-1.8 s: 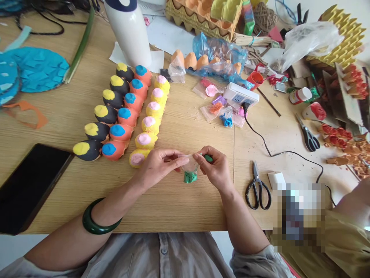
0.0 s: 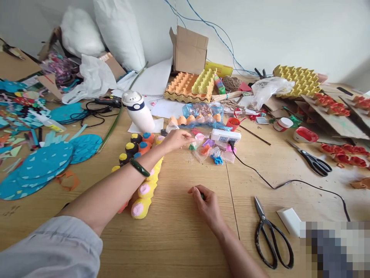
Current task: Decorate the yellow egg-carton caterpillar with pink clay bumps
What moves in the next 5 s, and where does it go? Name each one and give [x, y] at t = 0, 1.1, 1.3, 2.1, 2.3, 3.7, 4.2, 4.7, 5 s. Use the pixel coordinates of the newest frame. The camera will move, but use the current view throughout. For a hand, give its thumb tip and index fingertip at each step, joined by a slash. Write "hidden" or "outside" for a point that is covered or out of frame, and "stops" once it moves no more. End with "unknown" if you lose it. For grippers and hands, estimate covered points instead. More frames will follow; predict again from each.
small lump of green clay: [202, 195] [200, 197] [200, 197] [200, 198] [200, 197] [203, 183] [197, 186] [196, 186] [200, 183]
small clear bag of purple clay: [209, 144] [209, 144] [209, 144] [209, 144] [209, 144] [206, 134] [181, 160] [199, 153] [197, 154]
small clear bag of black clay: [168, 130] [178, 124] [184, 131] [180, 135] stops
left hand: [195, 142]/[192, 139] [174, 128]/[174, 127] [180, 134]/[180, 132] [167, 141]/[168, 137] [188, 143]/[192, 141] [205, 134]/[206, 136] [180, 158]/[183, 159] [195, 156]/[197, 153] [194, 156]/[193, 154]
right hand: [191, 187]/[187, 195] [190, 189]/[186, 198] [190, 189]/[186, 198] [190, 190]/[186, 198] [190, 190]/[185, 198] [208, 179]/[199, 179] [199, 182]/[194, 184] [198, 182]/[195, 186] [200, 183]/[197, 182]

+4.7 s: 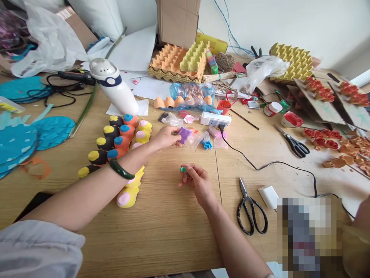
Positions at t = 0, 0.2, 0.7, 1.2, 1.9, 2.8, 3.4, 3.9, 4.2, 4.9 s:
small clear bag of purple clay: [188, 137] [185, 137] [176, 151] [178, 164] [173, 176] [183, 160] [197, 136] [191, 138] [179, 167] [174, 178]
left hand: [183, 139]/[186, 137] [181, 140]/[181, 137] [175, 148]/[173, 149] [177, 162]/[177, 160] [176, 166]/[174, 173] [157, 170]/[162, 170] [187, 145]/[187, 147] [172, 155]/[176, 151] [169, 180]/[173, 178] [170, 185]/[178, 183]
right hand: [185, 164]/[182, 169] [187, 165]/[185, 165] [184, 170]/[183, 170] [183, 165]/[184, 168] [182, 167]/[183, 175] [197, 156]/[198, 165] [207, 131]/[208, 138] [204, 132]/[207, 141] [195, 162]/[195, 165] [188, 132]/[191, 136]

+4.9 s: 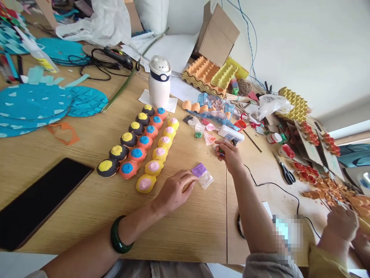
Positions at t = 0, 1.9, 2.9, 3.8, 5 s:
small clear bag of purple clay: [202, 175] [202, 175] [201, 174] [226, 148] [222, 146]
peach egg-carton strip: [208, 110] [198, 158] [183, 143] [186, 149] [185, 171]
right hand: [217, 140]/[215, 144] [194, 166]/[193, 157] [202, 173]/[206, 170] [229, 144]/[233, 150] [199, 162]/[195, 163]

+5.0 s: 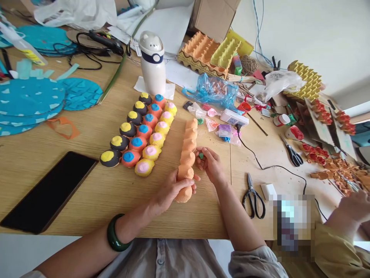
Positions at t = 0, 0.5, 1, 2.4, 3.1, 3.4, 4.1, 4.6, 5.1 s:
small clear bag of green clay: [200, 120] [200, 120] [200, 120] [211, 149] [204, 151] [206, 153] [207, 156] stops
small lump of green clay: [201, 155] [203, 152] [210, 151] [227, 158] [218, 164] [220, 165] [222, 164] [220, 156] [213, 156]
peach egg-carton strip: [188, 158] [188, 161] [186, 159] [187, 150] stops
left hand: [198, 179]/[196, 177] [192, 173]/[194, 181] [182, 174]/[184, 181] [198, 175]/[201, 169] [212, 157]/[211, 159] [212, 158]/[210, 161] [205, 162]/[204, 166] [205, 158]/[205, 163] [208, 156]/[206, 162]
right hand: [201, 148]/[198, 149] [202, 152]/[201, 149] [210, 147]/[208, 148] [220, 150]/[221, 154] [208, 160]/[210, 159] [213, 158]/[211, 162] [217, 160]/[216, 164] [222, 158]/[220, 151] [215, 158]/[211, 156]

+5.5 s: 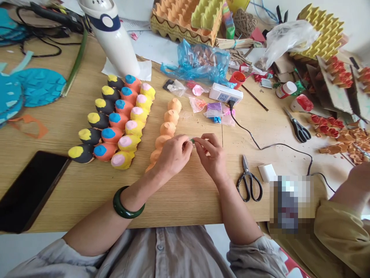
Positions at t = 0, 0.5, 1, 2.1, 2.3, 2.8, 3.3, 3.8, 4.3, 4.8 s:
small clear bag of green clay: [191, 141] [186, 142] [184, 148] [185, 144] [190, 149] [187, 154] [187, 154] [189, 154] [187, 154] [186, 96]
left hand: [188, 141]/[187, 150] [188, 134]/[185, 142] [189, 137]/[189, 145] [198, 143]/[199, 140] [200, 143]/[198, 143] [197, 145]/[195, 149] [190, 142]/[188, 150] [192, 144]/[190, 152] [197, 145]/[191, 154] [192, 86]/[184, 94]
right hand: [196, 143]/[191, 140] [196, 145]/[189, 142] [189, 151]/[186, 153] [198, 145]/[199, 147] [198, 144]/[199, 141] [193, 147]/[196, 151] [196, 144]/[197, 147] [196, 145]/[196, 149] [195, 145]/[197, 152] [200, 136]/[196, 142]

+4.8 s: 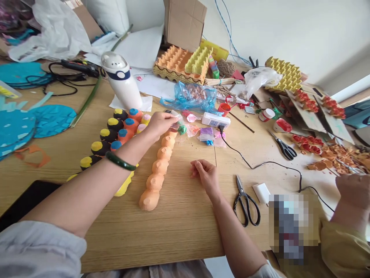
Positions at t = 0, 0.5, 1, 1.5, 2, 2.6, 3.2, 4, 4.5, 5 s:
small clear bag of purple clay: [206, 134] [206, 134] [208, 133] [206, 150] [191, 156] [196, 159] [191, 162] [189, 169] [182, 164] [180, 166]
left hand: [185, 116]/[179, 123] [186, 108]/[184, 112] [203, 135]/[204, 135] [200, 158]/[202, 159] [191, 165]/[193, 164] [193, 165]/[191, 167] [186, 167]/[186, 172] [184, 158]/[179, 171] [177, 155]/[174, 166] [178, 156]/[172, 168]
right hand: [193, 159]/[191, 164] [192, 161]/[189, 166] [192, 160]/[190, 165] [205, 160]/[203, 159] [194, 164]/[191, 163] [192, 164]/[191, 166] [191, 166]/[191, 165] [192, 169]/[193, 172] [193, 166]/[193, 166] [186, 169]/[183, 173]

